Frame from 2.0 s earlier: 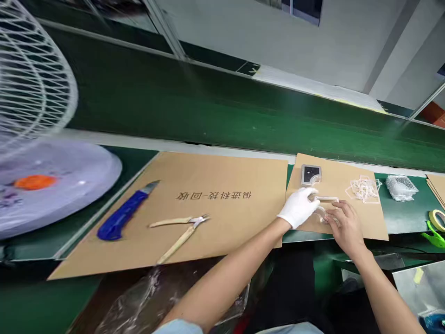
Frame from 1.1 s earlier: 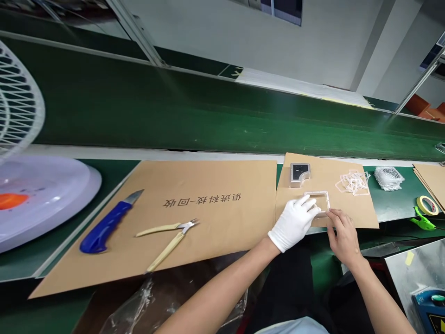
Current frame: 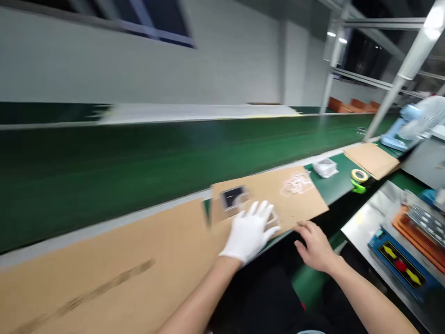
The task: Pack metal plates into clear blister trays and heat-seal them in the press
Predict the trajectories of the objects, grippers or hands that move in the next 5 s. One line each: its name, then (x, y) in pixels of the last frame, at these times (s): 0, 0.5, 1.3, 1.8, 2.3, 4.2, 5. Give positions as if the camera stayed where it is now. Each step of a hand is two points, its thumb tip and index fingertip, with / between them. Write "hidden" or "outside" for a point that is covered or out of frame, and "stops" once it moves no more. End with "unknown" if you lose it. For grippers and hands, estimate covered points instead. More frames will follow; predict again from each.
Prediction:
clear blister tray holding a dark plate: hidden hidden hidden hidden hidden (382, 234) (293, 144)
perforated silver metal cover plate: hidden (427, 223) (427, 223) (427, 223) (432, 234) (364, 225) (364, 225)
left hand: (274, 224)/(273, 208) (338, 224)/(338, 221) (393, 209)/(388, 213) (405, 203)/(401, 206) (413, 231)/(420, 218) unknown
right hand: (299, 242)/(293, 227) (425, 277)/(417, 264) (418, 238)/(426, 225) (417, 237)/(424, 224) (438, 251)/outside (387, 246)/(393, 233) (282, 146)/(288, 143)

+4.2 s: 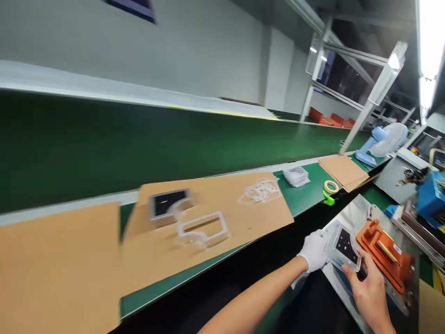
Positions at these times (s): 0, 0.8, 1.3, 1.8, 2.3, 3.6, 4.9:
clear blister tray holding a dark plate: (170, 206) (170, 206) (170, 206) (174, 203) (190, 196) (382, 243) (384, 249)
clear blister tray holding a dark plate: (346, 249) (268, 149) (269, 155) stops
perforated silver metal cover plate: (332, 235) (332, 235) (332, 235) (332, 235) (332, 235) (325, 252) hidden
right hand: (345, 263)/(353, 248) (250, 150)/(258, 147) (217, 184)/(223, 186) (268, 283)/(270, 279) (267, 289)/(263, 278) (386, 256)/(384, 247) (393, 272)/(403, 266)

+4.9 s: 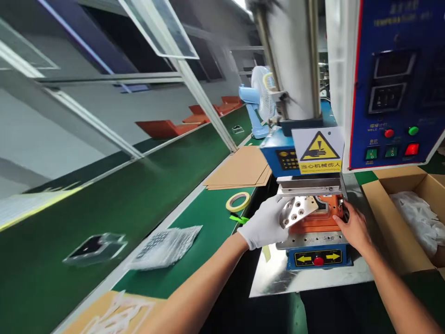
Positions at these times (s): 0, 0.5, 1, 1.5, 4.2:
perforated silver metal cover plate: hidden (324, 206) (340, 199) (340, 202) (217, 243)
right hand: (337, 215)/(341, 200) (334, 218)/(339, 205) (332, 219)/(338, 204) (338, 219)/(338, 201) (293, 212)/(292, 204)

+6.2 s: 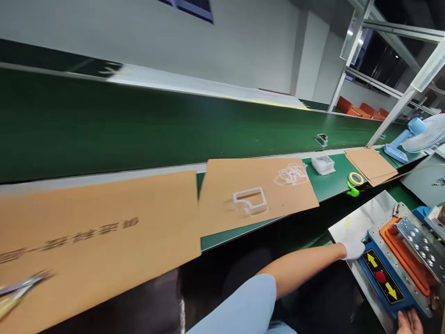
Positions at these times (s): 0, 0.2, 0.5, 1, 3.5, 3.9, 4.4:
dark notched plate with white border: hidden hidden hidden hidden (316, 168) (304, 237) (293, 263)
bubble wrap sleeve: hidden hidden hidden hidden (316, 168) (302, 239) (292, 265)

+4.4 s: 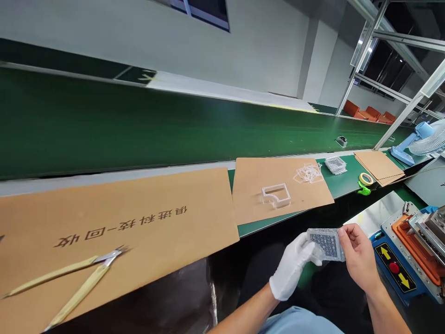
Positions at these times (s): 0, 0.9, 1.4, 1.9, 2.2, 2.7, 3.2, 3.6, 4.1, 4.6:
dark notched plate with white border: (325, 244) (322, 251) (300, 253) (317, 238) (307, 234) (282, 203) (276, 191) stops
bubble wrap sleeve: (325, 245) (326, 278) (300, 277) (177, 330) hidden hidden hidden hidden hidden hidden
left hand: (317, 241)/(322, 240) (309, 238)/(315, 245) (287, 267)/(288, 271) (181, 295)/(185, 297) (281, 250)/(280, 234) (277, 207)/(280, 198) (270, 193)/(266, 194) (272, 193)/(268, 195) (270, 194)/(266, 197) (269, 197)/(268, 194)
right hand: (340, 230)/(338, 236) (333, 263)/(321, 233) (313, 260)/(298, 232) (332, 252)/(315, 222) (322, 250)/(306, 218) (298, 222)/(301, 193) (278, 208)/(281, 182) stops

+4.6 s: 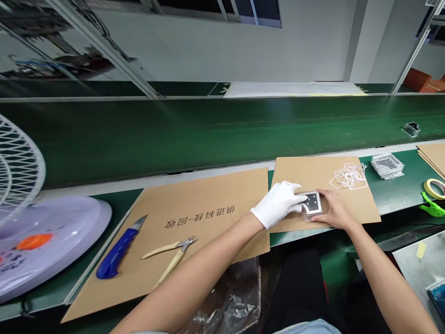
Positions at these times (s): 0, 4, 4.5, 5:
clear blister tray with white rim: (312, 209) hidden hidden (312, 171)
dark notched plate with white border: (311, 201) hidden hidden (313, 165)

